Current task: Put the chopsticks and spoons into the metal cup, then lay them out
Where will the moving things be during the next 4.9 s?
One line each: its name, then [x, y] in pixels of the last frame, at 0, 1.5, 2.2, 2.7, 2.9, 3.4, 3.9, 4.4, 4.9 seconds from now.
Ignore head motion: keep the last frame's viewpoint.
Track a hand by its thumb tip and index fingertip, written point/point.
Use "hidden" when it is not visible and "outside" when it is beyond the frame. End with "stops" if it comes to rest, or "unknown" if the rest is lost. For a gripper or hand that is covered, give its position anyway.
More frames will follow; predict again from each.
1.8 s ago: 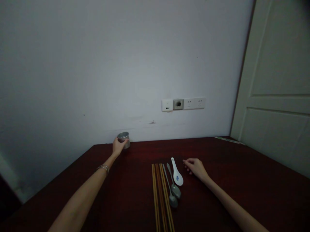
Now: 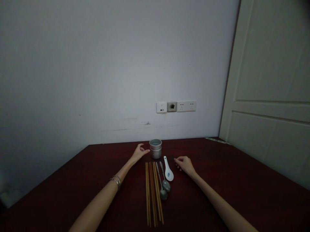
pair of wooden chopsticks: [148, 193] [148, 193] [148, 193] [150, 170] [153, 161] [154, 158] [160, 155] stops
left hand: [149, 150]/[144, 145] [149, 170]/[145, 171] [150, 169]/[147, 167] [152, 144]/[148, 147] [154, 137]/[151, 140] [157, 139]/[153, 140] [159, 134]/[159, 131] [160, 135]/[161, 136] [160, 137]/[162, 138]
right hand: [175, 159]/[175, 164] [175, 160]/[176, 166] [175, 160]/[176, 165] [161, 149]/[159, 148] [155, 150]/[152, 149] [152, 152]/[150, 154] [159, 153]/[156, 157] [158, 156]/[155, 158] [157, 156]/[154, 157]

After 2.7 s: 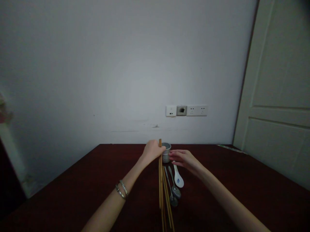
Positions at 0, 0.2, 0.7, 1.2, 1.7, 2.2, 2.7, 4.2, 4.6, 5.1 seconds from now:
pair of wooden chopsticks: [160, 173] [165, 164] [166, 161] [174, 158] [173, 159] [171, 158] [171, 157] [173, 159] stops
left hand: [163, 147]/[158, 150] [165, 140]/[161, 143] [168, 142]/[164, 143] [173, 138]/[173, 134] [174, 138]/[175, 139] [174, 140]/[176, 142] [175, 140]/[177, 142] [178, 144]/[182, 141] [176, 141]/[180, 139] [175, 138]/[176, 140]
right hand: [172, 152]/[170, 152] [167, 153]/[163, 152] [165, 155]/[162, 157] [173, 156]/[169, 160] [171, 159]/[168, 162] [170, 160]/[166, 160] [179, 152]/[173, 150] [177, 139]/[174, 138] [180, 136]/[176, 129] [173, 157]/[166, 155]

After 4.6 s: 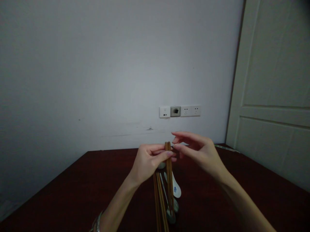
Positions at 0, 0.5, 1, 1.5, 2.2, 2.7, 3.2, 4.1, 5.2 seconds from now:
pair of wooden chopsticks: [170, 177] [169, 175] [170, 175] [170, 175] [170, 175] [170, 175] [170, 177] [171, 183] [172, 182]
right hand: [177, 146]/[171, 136] [169, 171]/[161, 167] [168, 169]/[162, 178] [167, 170]/[163, 178] [168, 170]/[163, 177] [167, 170]/[162, 178] [167, 170]/[162, 169] [169, 168]/[165, 171] [169, 167]/[165, 168]

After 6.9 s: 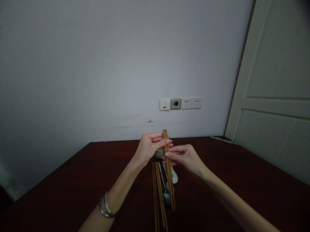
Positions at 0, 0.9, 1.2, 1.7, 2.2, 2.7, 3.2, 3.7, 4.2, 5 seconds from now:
pair of wooden chopsticks: [169, 168] [169, 167] [169, 167] [169, 167] [168, 167] [168, 167] [168, 167] [168, 166] [167, 163] [167, 161]

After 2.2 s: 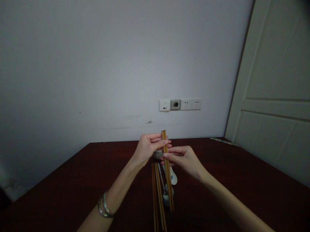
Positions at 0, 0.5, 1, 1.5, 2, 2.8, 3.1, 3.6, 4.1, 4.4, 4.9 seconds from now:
pair of wooden chopsticks: [167, 168] [167, 168] [166, 168] [166, 167] [166, 164] [165, 162] stops

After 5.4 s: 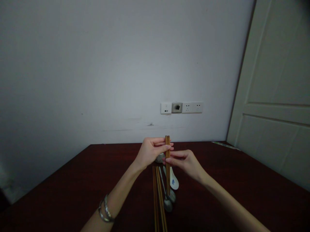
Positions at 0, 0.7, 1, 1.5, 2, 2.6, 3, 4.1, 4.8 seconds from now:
pair of wooden chopsticks: [168, 166] [166, 166] [162, 164] [163, 128] [157, 131] [157, 136] stops
left hand: [172, 146]/[172, 142] [170, 145]/[171, 141] [165, 141]/[165, 137] [140, 129]/[143, 131] [133, 147]/[136, 151] [133, 149]/[137, 151] [134, 150]/[137, 152] stops
right hand: [168, 161]/[163, 158] [165, 160]/[161, 157] [159, 155]/[156, 154] [161, 121]/[160, 121] [155, 125]/[155, 125] [155, 134]/[155, 134] [155, 135]/[155, 134] [155, 135]/[156, 134] [157, 137]/[158, 134]

